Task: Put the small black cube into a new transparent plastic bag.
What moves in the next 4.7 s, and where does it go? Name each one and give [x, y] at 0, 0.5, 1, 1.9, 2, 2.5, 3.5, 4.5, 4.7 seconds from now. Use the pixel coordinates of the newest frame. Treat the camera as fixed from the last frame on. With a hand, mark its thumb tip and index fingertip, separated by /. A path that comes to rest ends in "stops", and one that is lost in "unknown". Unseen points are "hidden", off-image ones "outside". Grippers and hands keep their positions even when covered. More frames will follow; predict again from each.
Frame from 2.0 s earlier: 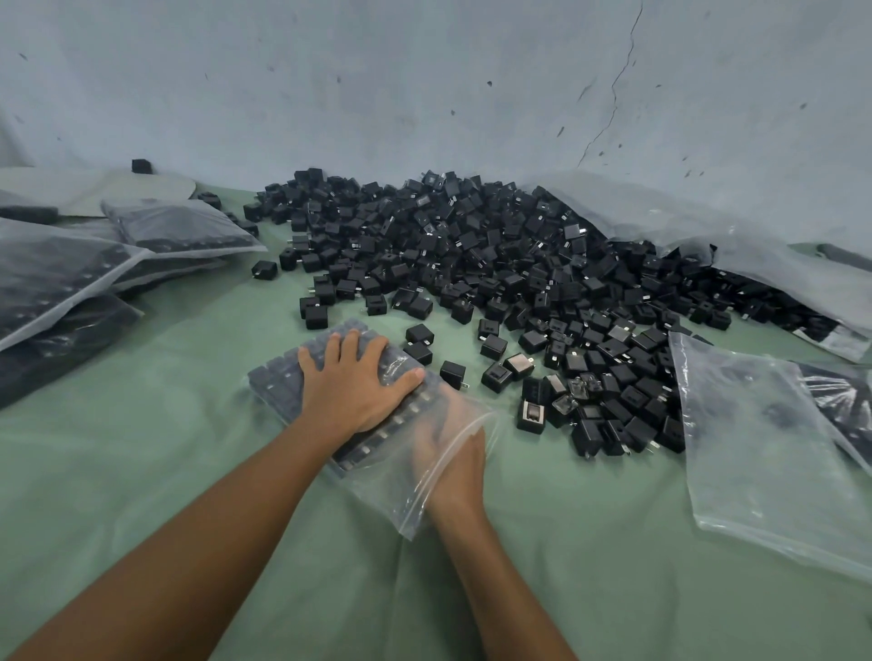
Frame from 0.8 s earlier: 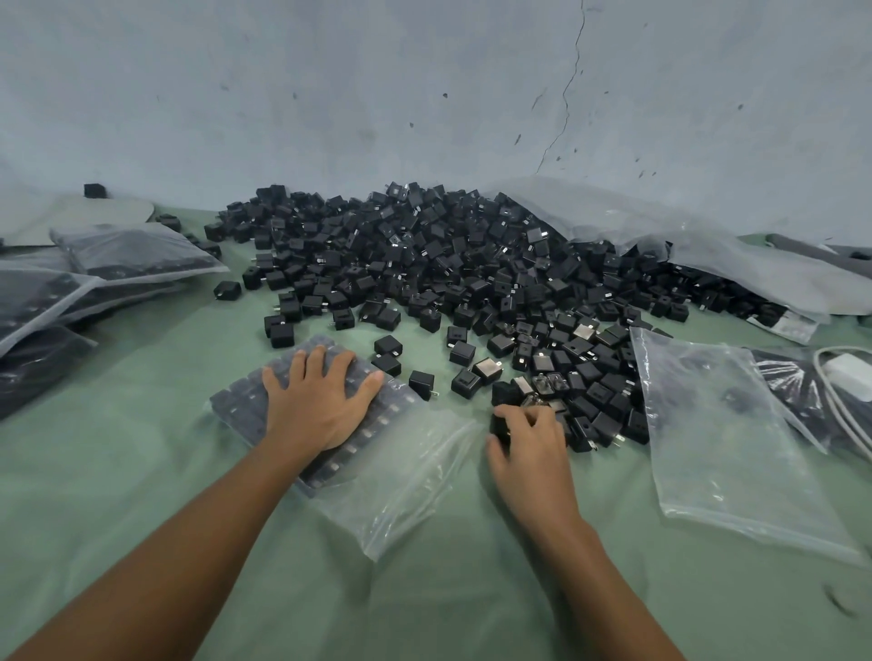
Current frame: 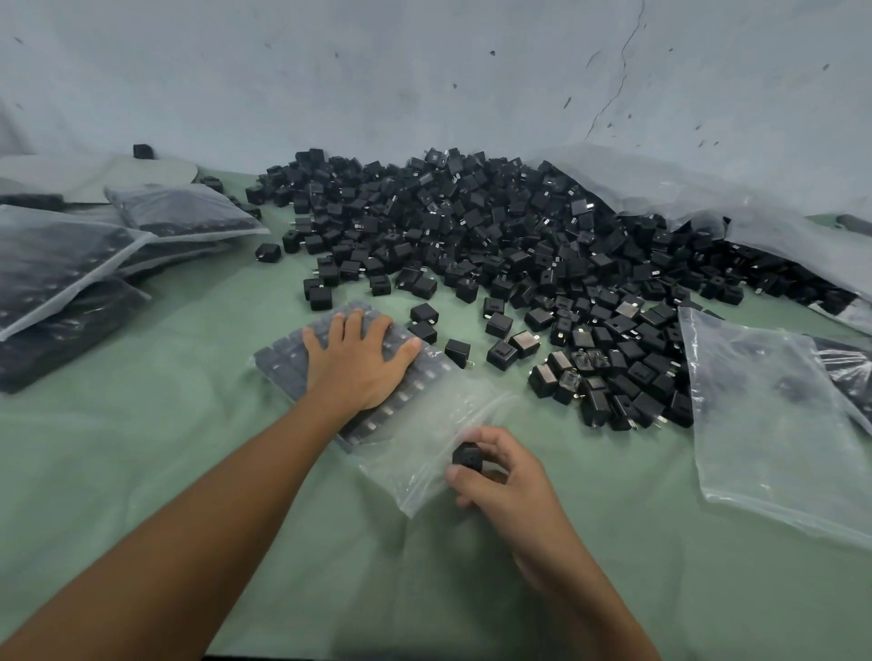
small black cube with label: [467, 458] [442, 449] [441, 441] [413, 446] [413, 447] [388, 454] [370, 462] hidden hidden
left hand: [417, 337]/[387, 319] [417, 338]/[387, 320] [418, 338]/[388, 320] [419, 338]/[388, 319] [418, 338]/[387, 318] [408, 333]/[382, 328] [387, 363]/[384, 341] [422, 492]/[403, 503] [426, 491]/[405, 501]
right hand: [451, 472]/[453, 448] [432, 461]/[413, 428] [434, 449]/[431, 409] [386, 464]/[382, 440] [386, 463]/[388, 439] [384, 477]/[382, 454] [374, 460]/[368, 458] [420, 468]/[424, 475] [418, 486]/[406, 472]

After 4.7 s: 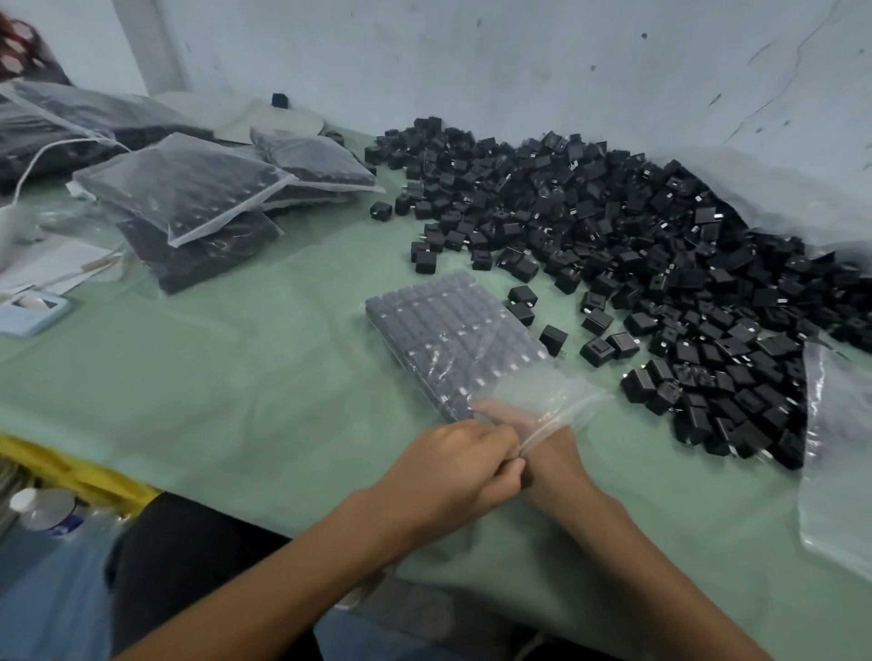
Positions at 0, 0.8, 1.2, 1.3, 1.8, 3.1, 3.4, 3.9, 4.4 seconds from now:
small black cube: [553, 339] [553, 339] [553, 339] [553, 339] [554, 333] [506, 407] [483, 405] [481, 415] [480, 421]
left hand: [518, 459]/[496, 463] [443, 324]/[455, 329] [480, 368]/[460, 330] [479, 369]/[459, 330] [481, 370]/[459, 332] [465, 350]/[458, 335] [462, 344]/[456, 337] [479, 366]/[461, 339] [480, 373]/[464, 336]
right hand: [501, 455]/[488, 439] [467, 428]/[466, 435] [479, 438]/[471, 433] [529, 458]/[504, 457] [555, 338]/[536, 315] [489, 404]/[493, 407] [475, 412]/[491, 398] [483, 431]/[481, 407] [449, 437]/[457, 401]

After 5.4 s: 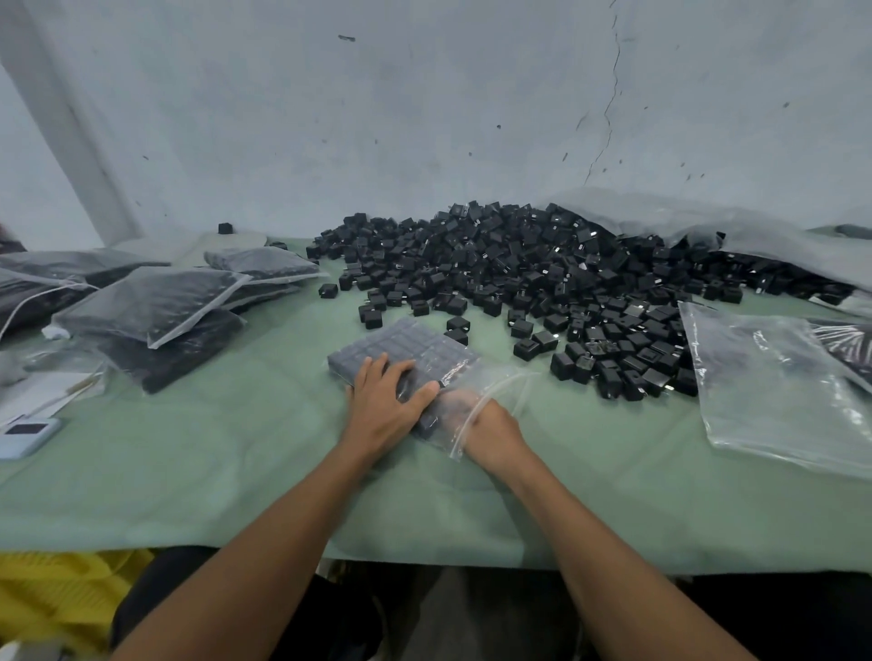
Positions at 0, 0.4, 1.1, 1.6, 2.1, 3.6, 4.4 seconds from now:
small black cube: [609, 384] [609, 384] [604, 388] [497, 405] [465, 408] hidden hidden
small black cube: [634, 386] [634, 386] [634, 386] [634, 386] [634, 386] [634, 386] [597, 386]
left hand: [433, 384]/[413, 364] [434, 389]/[411, 363] [433, 389]/[411, 367] [432, 388]/[410, 365] [431, 387]/[411, 367] [434, 393]/[439, 392] [434, 392]/[441, 395]
right hand: [434, 416]/[428, 408] [506, 422]/[500, 426] [599, 396]/[609, 388] [480, 414]/[481, 409] [465, 413]/[461, 404] [526, 416]/[514, 419] [581, 405]/[590, 375]

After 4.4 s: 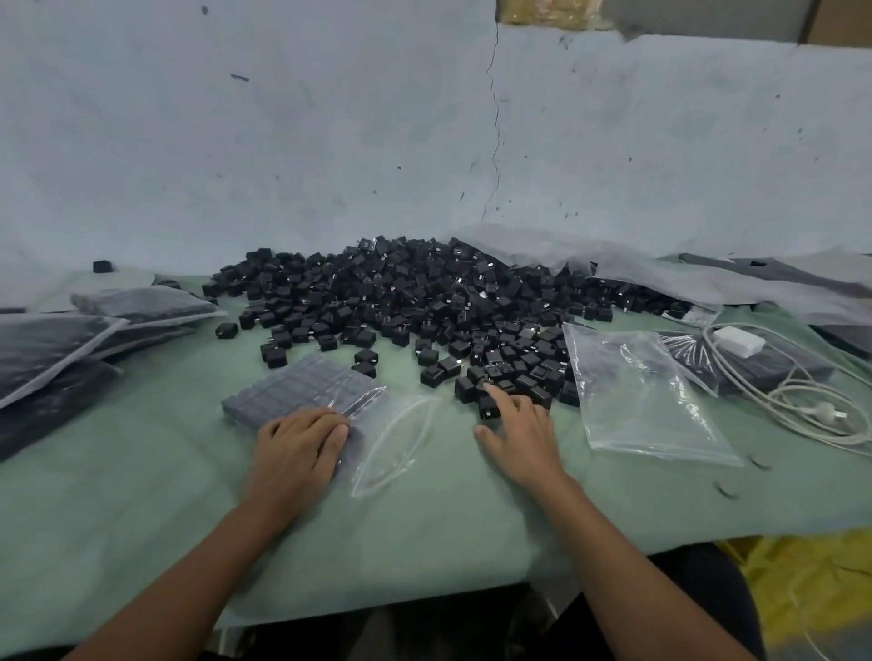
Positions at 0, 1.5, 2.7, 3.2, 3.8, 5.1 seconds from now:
small black cube: [490, 406] [391, 426] [374, 436] hidden hidden hidden
small black cube: [484, 390] [484, 390] [484, 390] [484, 390] [480, 399] [390, 427]
left hand: [336, 429]/[346, 431] [338, 428]/[345, 430] [357, 442]/[368, 417] [355, 441]/[368, 421] stops
right hand: [481, 425]/[488, 396] [390, 437]/[390, 437] [384, 431]/[376, 437] [397, 448]/[401, 459] [472, 402]/[483, 390] [386, 426]/[388, 430]

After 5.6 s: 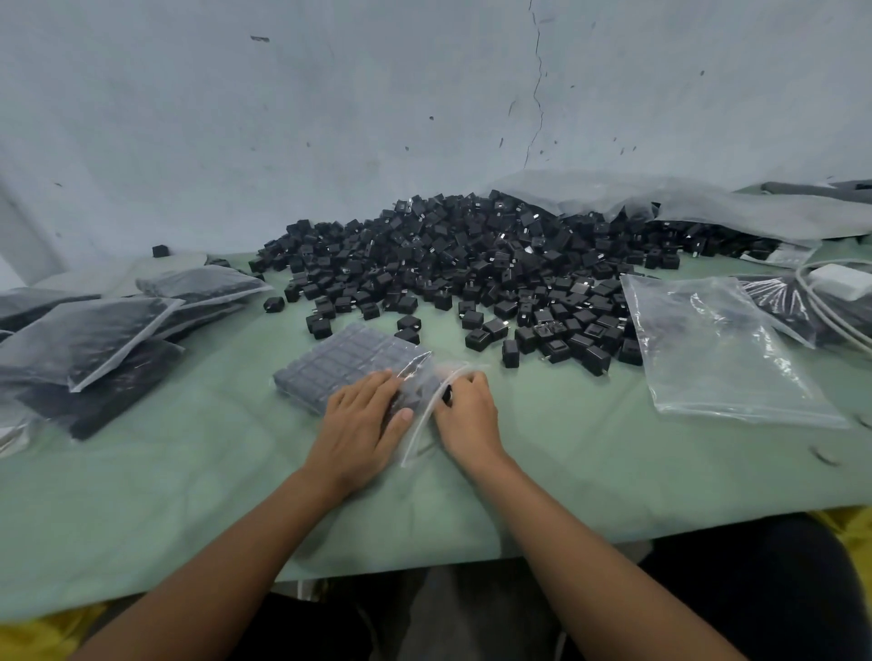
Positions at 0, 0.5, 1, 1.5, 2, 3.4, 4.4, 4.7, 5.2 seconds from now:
small black cube: [511, 353] [511, 353] [511, 353] [511, 353] [510, 353] [469, 404] [460, 383] [447, 387] [438, 385]
right hand: [438, 394]/[440, 395] [439, 393]/[438, 398] [442, 400]/[438, 410] [440, 403]/[437, 413] [514, 369]/[508, 350] [460, 406]/[453, 398] [453, 384]/[454, 389] [450, 389]/[447, 384] [440, 395]/[441, 391]

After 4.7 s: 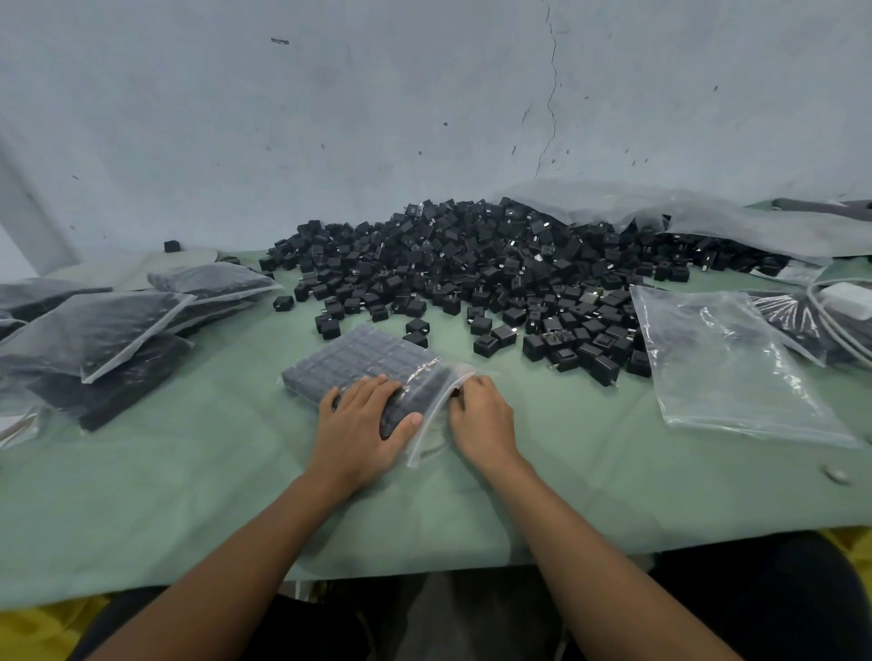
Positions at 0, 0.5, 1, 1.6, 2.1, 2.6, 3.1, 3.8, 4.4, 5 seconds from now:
small black cube: [604, 369] [604, 369] [604, 369] [618, 362] [489, 406] [501, 393] [509, 403] [482, 384] [473, 384] [471, 387]
right hand: [458, 394]/[455, 389] [448, 399]/[448, 396] [450, 403]/[451, 412] [607, 379]/[609, 362] [478, 410]/[487, 395] [507, 402]/[494, 385] [506, 375]/[502, 390] [469, 387]/[481, 369] [463, 391]/[464, 368] [461, 392]/[474, 389]

